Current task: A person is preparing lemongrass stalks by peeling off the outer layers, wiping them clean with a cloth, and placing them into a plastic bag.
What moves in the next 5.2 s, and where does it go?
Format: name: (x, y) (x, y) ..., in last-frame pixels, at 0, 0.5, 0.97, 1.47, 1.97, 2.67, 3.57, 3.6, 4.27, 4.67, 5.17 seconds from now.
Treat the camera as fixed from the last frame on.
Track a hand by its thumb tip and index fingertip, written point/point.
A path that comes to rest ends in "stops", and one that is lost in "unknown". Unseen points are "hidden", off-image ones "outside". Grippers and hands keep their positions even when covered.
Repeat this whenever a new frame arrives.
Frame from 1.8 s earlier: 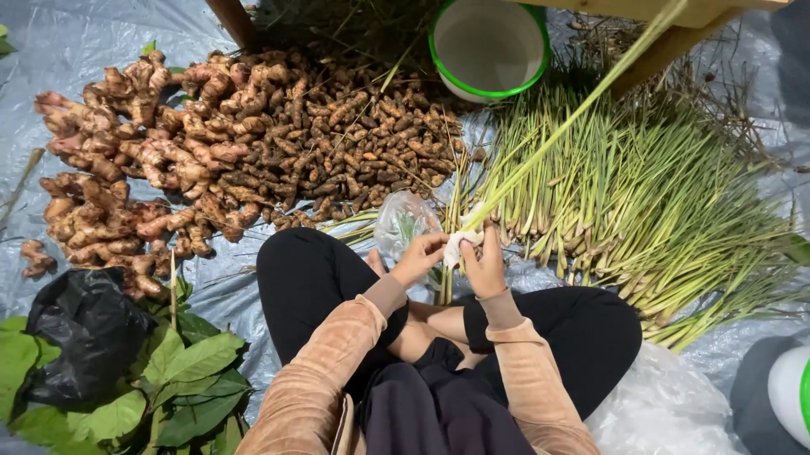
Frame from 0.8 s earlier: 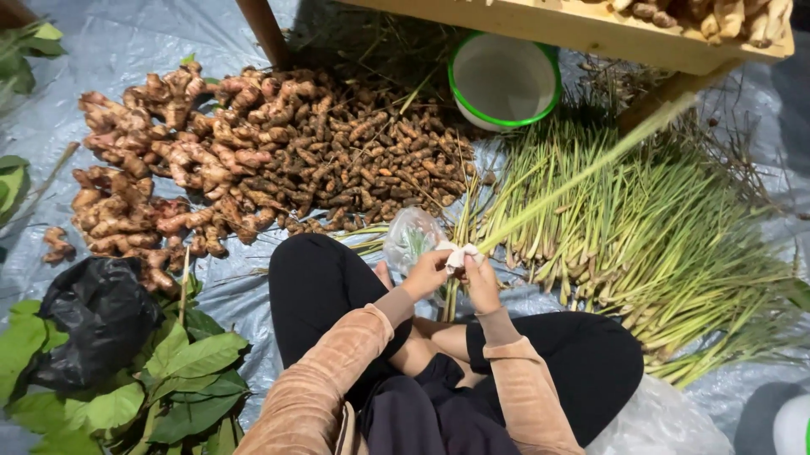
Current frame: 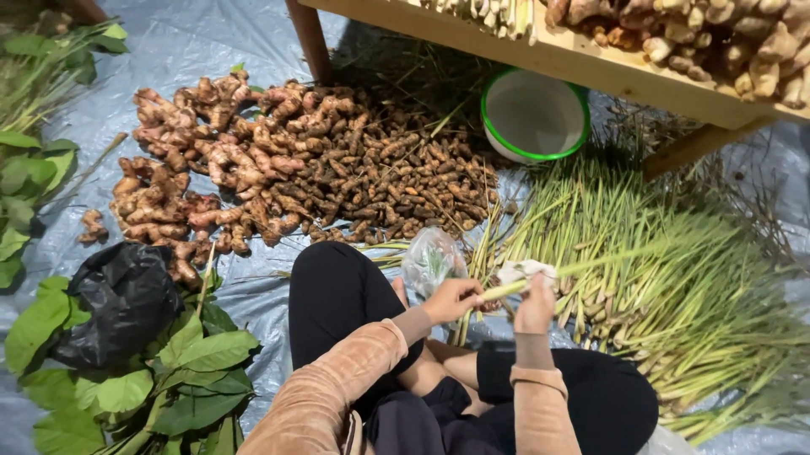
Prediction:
white wiping cloth: (524, 272) (653, 321) (586, 292) (568, 276) (562, 276) (567, 268) (690, 447) (688, 448) outside (709, 434) (708, 420)
lemongrass stalk: (589, 264) (591, 217) outside hidden hidden hidden hidden hidden hidden hidden hidden
left hand: (483, 299)/(483, 300) (462, 273)/(468, 271) (371, 27)/(375, 29) unknown
right hand: (540, 274)/(538, 269) (661, 335)/(648, 308) (602, 297)/(598, 292) (587, 280)/(577, 272) (573, 277)/(566, 269) (572, 273)/(577, 267) (714, 454)/outside outside outside (694, 434)/(706, 447) (695, 416)/(707, 428)

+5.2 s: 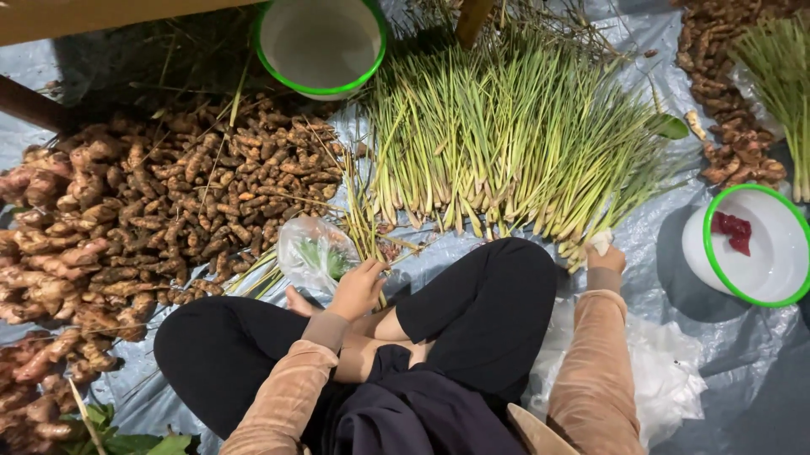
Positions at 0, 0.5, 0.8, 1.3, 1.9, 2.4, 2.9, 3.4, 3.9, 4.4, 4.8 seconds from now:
white wiping cloth: (600, 241) (518, 197) (399, 226) (374, 238) (375, 234) (376, 230) (382, 232) (367, 249) (365, 245) (379, 240) (440, 206)
lemongrass stalk: hidden (539, 134) (373, 152) (352, 166) (351, 162) (368, 163) (376, 166) (384, 157) (385, 155) (418, 169) (457, 202)
left hand: (385, 278)/(387, 271) (393, 270)/(396, 262) (377, 256)/(385, 254) (367, 253)/(374, 258) (366, 254)/(369, 263) (368, 257)/(371, 263) (369, 257)/(371, 265) (366, 265)/(376, 256) (368, 265)/(374, 267) (377, 263)/(376, 273) (387, 270)/(384, 281)
right hand: (591, 245)/(602, 247) (510, 197)/(523, 176) (386, 232)/(394, 224) (371, 243)/(369, 221) (391, 233)/(386, 228) (393, 234)/(393, 222) (412, 218)/(391, 213) (382, 241)/(376, 225) (379, 245)/(377, 226) (392, 236)/(391, 226) (457, 194)/(456, 191)

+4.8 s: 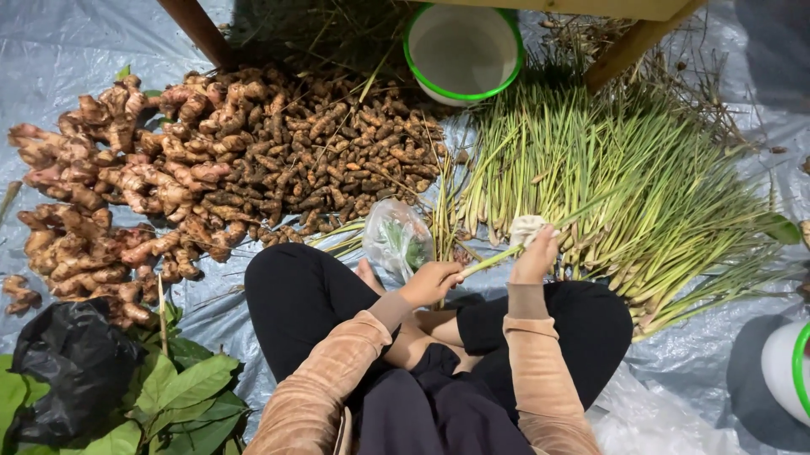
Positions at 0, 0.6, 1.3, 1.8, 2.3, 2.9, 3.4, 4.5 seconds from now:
white wiping cloth: (528, 230) (625, 241) (440, 238) (476, 234) (470, 235) (453, 243) (446, 243) (445, 244)
lemongrass stalk: (551, 230) (558, 258) (495, 165) (519, 193) (521, 185) (518, 193) (492, 170) (490, 163)
left hand: (463, 274)/(457, 284) (443, 265)/(445, 265) (439, 253)/(439, 263) (451, 260)/(446, 271) (452, 256)/(446, 268) (448, 256)/(444, 270) (442, 256)/(435, 269) (441, 259)/(438, 264)
right hand: (551, 223)/(548, 220) (669, 259)/(657, 240) (454, 246)/(452, 236) (488, 235)/(490, 226) (476, 234)/(486, 222) (467, 241)/(460, 247) (450, 245)/(450, 238) (444, 247)/(447, 239)

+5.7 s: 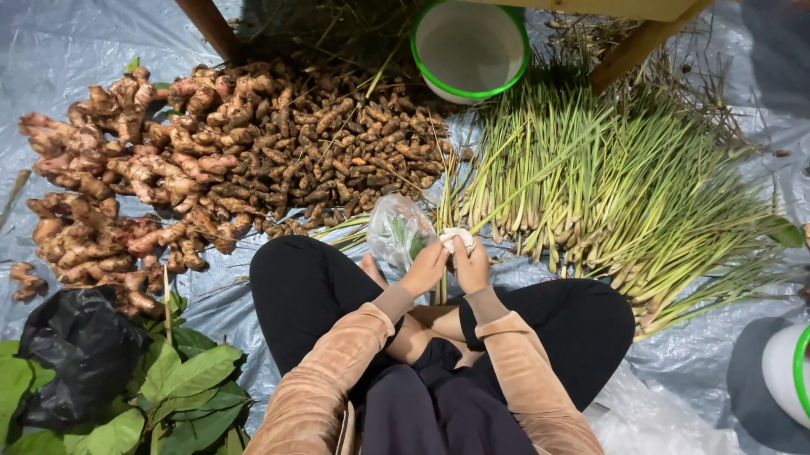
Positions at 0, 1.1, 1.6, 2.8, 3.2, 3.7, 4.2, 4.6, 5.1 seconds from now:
white wiping cloth: (456, 239) (520, 228) (563, 235) outside (437, 454) (459, 428) (449, 373) (460, 341) (458, 327)
lemongrass stalk: (519, 190) (528, 232) (526, 268) (482, 440) (566, 427) (576, 450) (538, 400) (508, 347) (497, 324)
left hand: (445, 249)/(452, 239) (448, 274)/(441, 289) (432, 323)/(429, 343) outside outside (421, 440)/(418, 450) (406, 348)/(407, 349) (398, 329)/(398, 331) (402, 331)/(402, 332)
right hand: (456, 239)/(458, 239) (539, 221)/(540, 214) (594, 230)/(596, 223) outside outside/(442, 452) (466, 438)/(472, 417) (457, 378)/(474, 344) (464, 345)/(466, 333) (466, 325)/(463, 334)

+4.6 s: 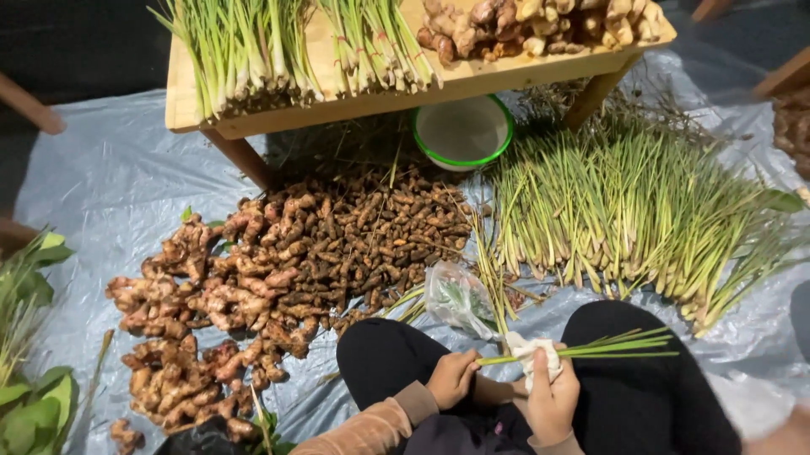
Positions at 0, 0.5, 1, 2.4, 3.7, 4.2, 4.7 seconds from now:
white wiping cloth: (534, 358) (525, 349) (559, 309) (632, 281) (578, 268) (568, 255) (619, 265)
lemongrass stalk: (576, 351) (557, 337) (548, 316) (469, 331) (195, 50) hidden hidden
left hand: (476, 366)/(475, 369) (477, 370)/(476, 370) (470, 371)/(468, 370) (447, 372)/(451, 372) (225, 66)/(215, 57) (473, 321)/(473, 306) (484, 325)/(491, 329)
right hand: (539, 359)/(536, 349) (532, 345)/(532, 354) (574, 298)/(566, 298) (638, 276)/(635, 274) (589, 259)/(589, 259) (571, 247)/(575, 246) (650, 260)/(648, 261)

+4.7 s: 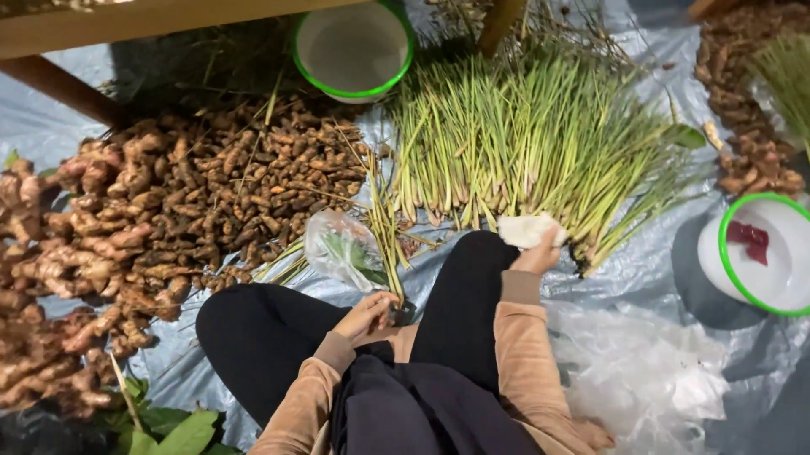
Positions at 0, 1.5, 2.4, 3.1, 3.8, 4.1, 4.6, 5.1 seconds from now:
white wiping cloth: (529, 230) (599, 279) (417, 243) (404, 271) (404, 268) (419, 264) (407, 266) (414, 265)
lemongrass stalk: hidden (649, 227) (506, 135) (502, 187) (478, 164) (484, 177) (448, 155) (458, 174)
left hand: (388, 300)/(397, 302) (398, 314)/(406, 313) (404, 293)/(409, 287) (388, 284)/(392, 281) (394, 289)/(390, 285) (399, 293)/(394, 287) (392, 285)/(400, 293) (394, 294)/(401, 309)
right hand: (558, 226)/(557, 226) (590, 285)/(595, 296) (427, 253)/(437, 240) (396, 282)/(398, 269) (401, 274)/(404, 268) (420, 257)/(421, 251) (405, 272)/(402, 266) (416, 257)/(415, 251)

